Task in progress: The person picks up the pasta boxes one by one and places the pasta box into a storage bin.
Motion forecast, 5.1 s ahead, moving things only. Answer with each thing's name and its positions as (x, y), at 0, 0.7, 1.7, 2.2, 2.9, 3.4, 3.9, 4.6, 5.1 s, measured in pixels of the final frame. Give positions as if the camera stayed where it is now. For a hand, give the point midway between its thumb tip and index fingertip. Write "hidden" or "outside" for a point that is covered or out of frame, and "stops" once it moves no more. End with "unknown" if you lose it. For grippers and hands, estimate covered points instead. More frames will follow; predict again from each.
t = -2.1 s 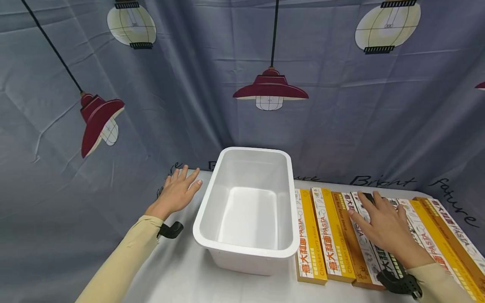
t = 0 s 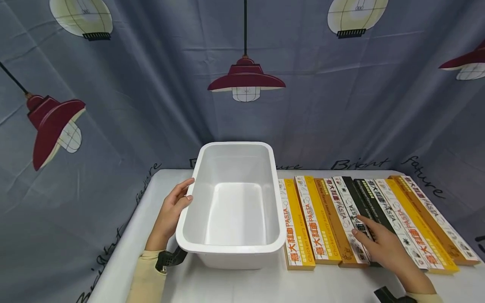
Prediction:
brown and white pasta box: (432, 217) (432, 217) (430, 214) (436, 213) (438, 215) (446, 217) (451, 212) (394, 178) (358, 168)
right hand: (361, 222) (443, 238) (476, 248) (484, 254) (482, 257) outside outside (438, 207) (401, 197)

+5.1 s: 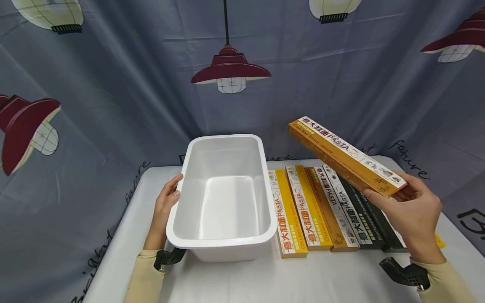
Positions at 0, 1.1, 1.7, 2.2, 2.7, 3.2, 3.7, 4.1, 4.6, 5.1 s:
brown and white pasta box: (346, 155) (254, 164) (241, 167) (236, 177) (235, 185) (228, 192) (226, 197) (219, 204) stops
right hand: (388, 182) (291, 184) (266, 179) (254, 183) (243, 194) (235, 219) (231, 225) (229, 220) (233, 203) (324, 192)

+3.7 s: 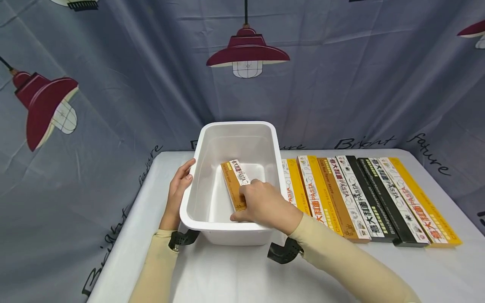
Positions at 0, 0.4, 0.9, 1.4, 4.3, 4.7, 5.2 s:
yellow and white pasta box: (418, 199) (418, 199) (418, 199) (418, 199) (424, 200) (426, 200) (428, 202)
right hand: (242, 213) (240, 207) (245, 192) (339, 185) (446, 212) stops

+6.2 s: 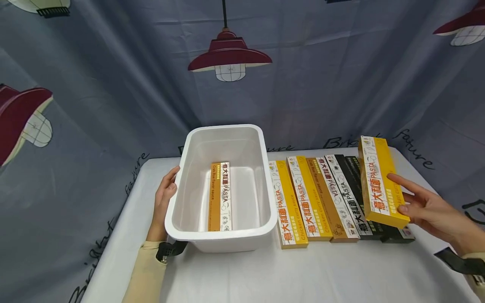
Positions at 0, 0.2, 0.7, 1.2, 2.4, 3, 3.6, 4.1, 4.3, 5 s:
yellow and white pasta box: (382, 180) (364, 172) (327, 157) (288, 143) (218, 169) (205, 184) (203, 188) (205, 190) (203, 192) (208, 193)
right hand: (398, 190) (381, 183) (345, 165) (305, 148) (227, 173) (212, 184) (209, 187) (206, 195) (205, 199) (208, 206)

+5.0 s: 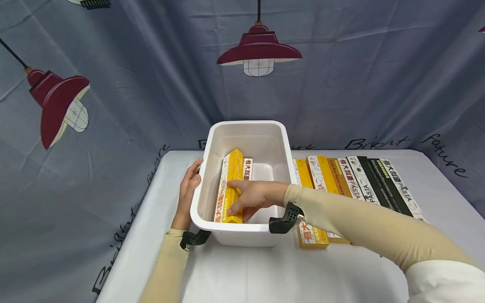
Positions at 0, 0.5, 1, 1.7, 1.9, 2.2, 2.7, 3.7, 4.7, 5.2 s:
brown and white pasta box: (246, 176) (248, 179) (249, 181) (253, 188) stops
black and white pasta box: (396, 190) (396, 190) (396, 190) (396, 190) (396, 190) (396, 190) (396, 190) (396, 190) (440, 185) (448, 189)
right hand: (229, 200) (230, 205) (235, 213) (240, 213) (240, 211) (237, 197) (333, 152) (441, 219) (427, 215) (414, 216)

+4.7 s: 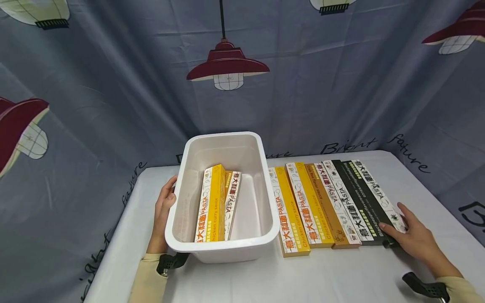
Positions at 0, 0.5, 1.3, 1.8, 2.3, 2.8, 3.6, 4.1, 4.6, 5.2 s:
black and white pasta box: (373, 199) (378, 201) (389, 209) (391, 206) (375, 193) (338, 183) (280, 166) (257, 169) (229, 181) (208, 190)
right hand: (399, 211) (388, 213) (404, 216) (407, 207) (394, 198) (360, 185) (303, 168) (269, 171) (237, 181) (215, 191)

